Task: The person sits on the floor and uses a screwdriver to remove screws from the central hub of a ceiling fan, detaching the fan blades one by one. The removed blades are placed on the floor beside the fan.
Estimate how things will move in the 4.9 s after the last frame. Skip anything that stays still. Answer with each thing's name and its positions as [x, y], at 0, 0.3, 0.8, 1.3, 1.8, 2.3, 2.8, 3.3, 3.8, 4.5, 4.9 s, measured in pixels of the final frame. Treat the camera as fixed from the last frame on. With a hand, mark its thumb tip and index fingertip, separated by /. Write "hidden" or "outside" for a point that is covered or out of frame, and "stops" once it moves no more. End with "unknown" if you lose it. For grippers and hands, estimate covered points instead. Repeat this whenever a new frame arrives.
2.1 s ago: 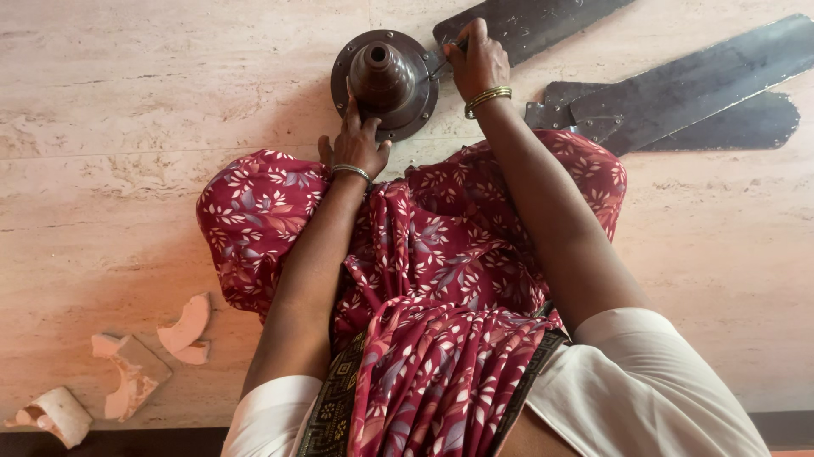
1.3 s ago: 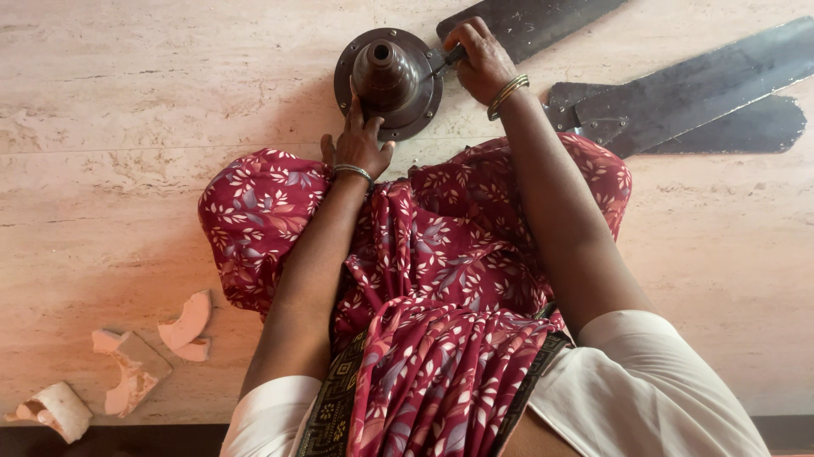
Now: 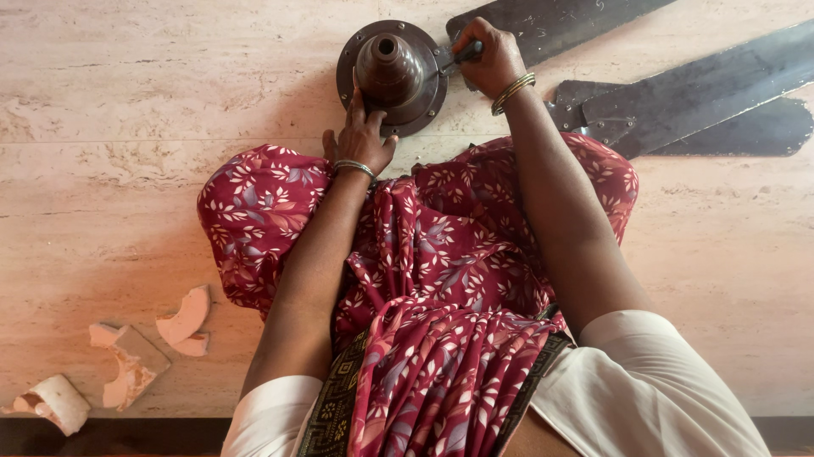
black-handled screwdriver: [463, 56] [462, 57] [460, 62] [461, 59] [460, 61] [450, 65] [447, 50] [440, 48] stops
left hand: [395, 141]/[383, 116] [395, 141]/[383, 115] [394, 141]/[382, 115] [394, 141]/[382, 115] [393, 140]/[381, 115] [461, 79]/[449, 59] [459, 55]/[445, 47] [448, 49]/[451, 22] [446, 46]/[450, 20] [444, 50]/[441, 35] [446, 42]/[421, 32]
right hand: [461, 57]/[463, 45] [459, 60]/[463, 47] [461, 64]/[462, 52] [460, 59]/[463, 48] [459, 60]/[461, 50] [442, 61]/[447, 51] [436, 57]/[446, 44] [436, 59]/[444, 49] [437, 53]/[441, 45] [435, 53]/[440, 42] [433, 55]/[437, 48]

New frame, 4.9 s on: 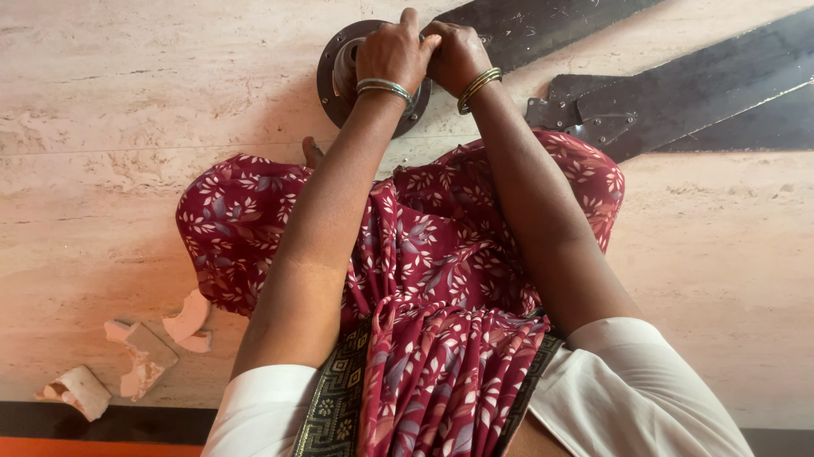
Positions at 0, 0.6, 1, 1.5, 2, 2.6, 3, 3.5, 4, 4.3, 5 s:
left hand: [436, 36]/[410, 27] [432, 43]/[407, 38] [432, 41]/[409, 39] [432, 42]/[425, 32] [429, 45]/[409, 35] [427, 45]/[410, 44] [425, 49]/[402, 48] [429, 48]/[407, 38] [427, 47]/[416, 35] [429, 52]/[418, 32] [428, 55]/[414, 38]

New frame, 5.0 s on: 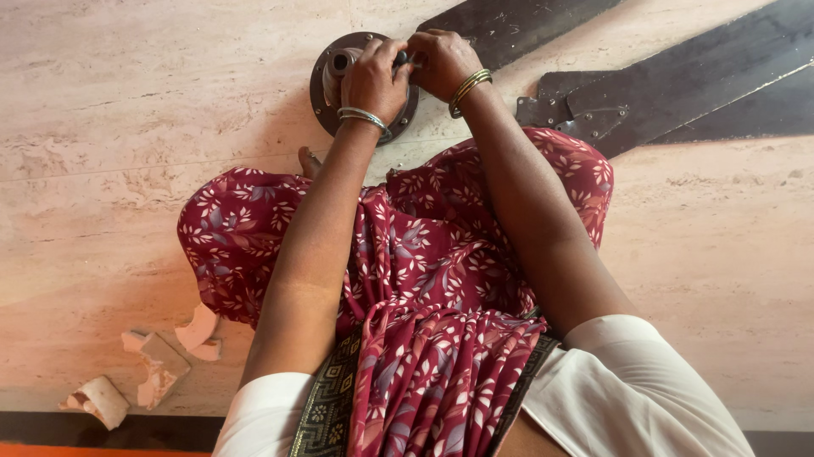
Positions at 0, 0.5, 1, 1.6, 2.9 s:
black-handled screwdriver: [402, 58] [379, 76] [387, 130] [385, 150] [428, 77]
left hand: [415, 63]/[399, 47] [387, 60]/[367, 73] [389, 116]/[373, 108] [389, 136]/[372, 118] [376, 135]/[357, 114]
right hand: [407, 65]/[409, 52] [419, 68]/[419, 60] [419, 79]/[419, 72] [456, 79]/[460, 74] [422, 81]/[424, 70]

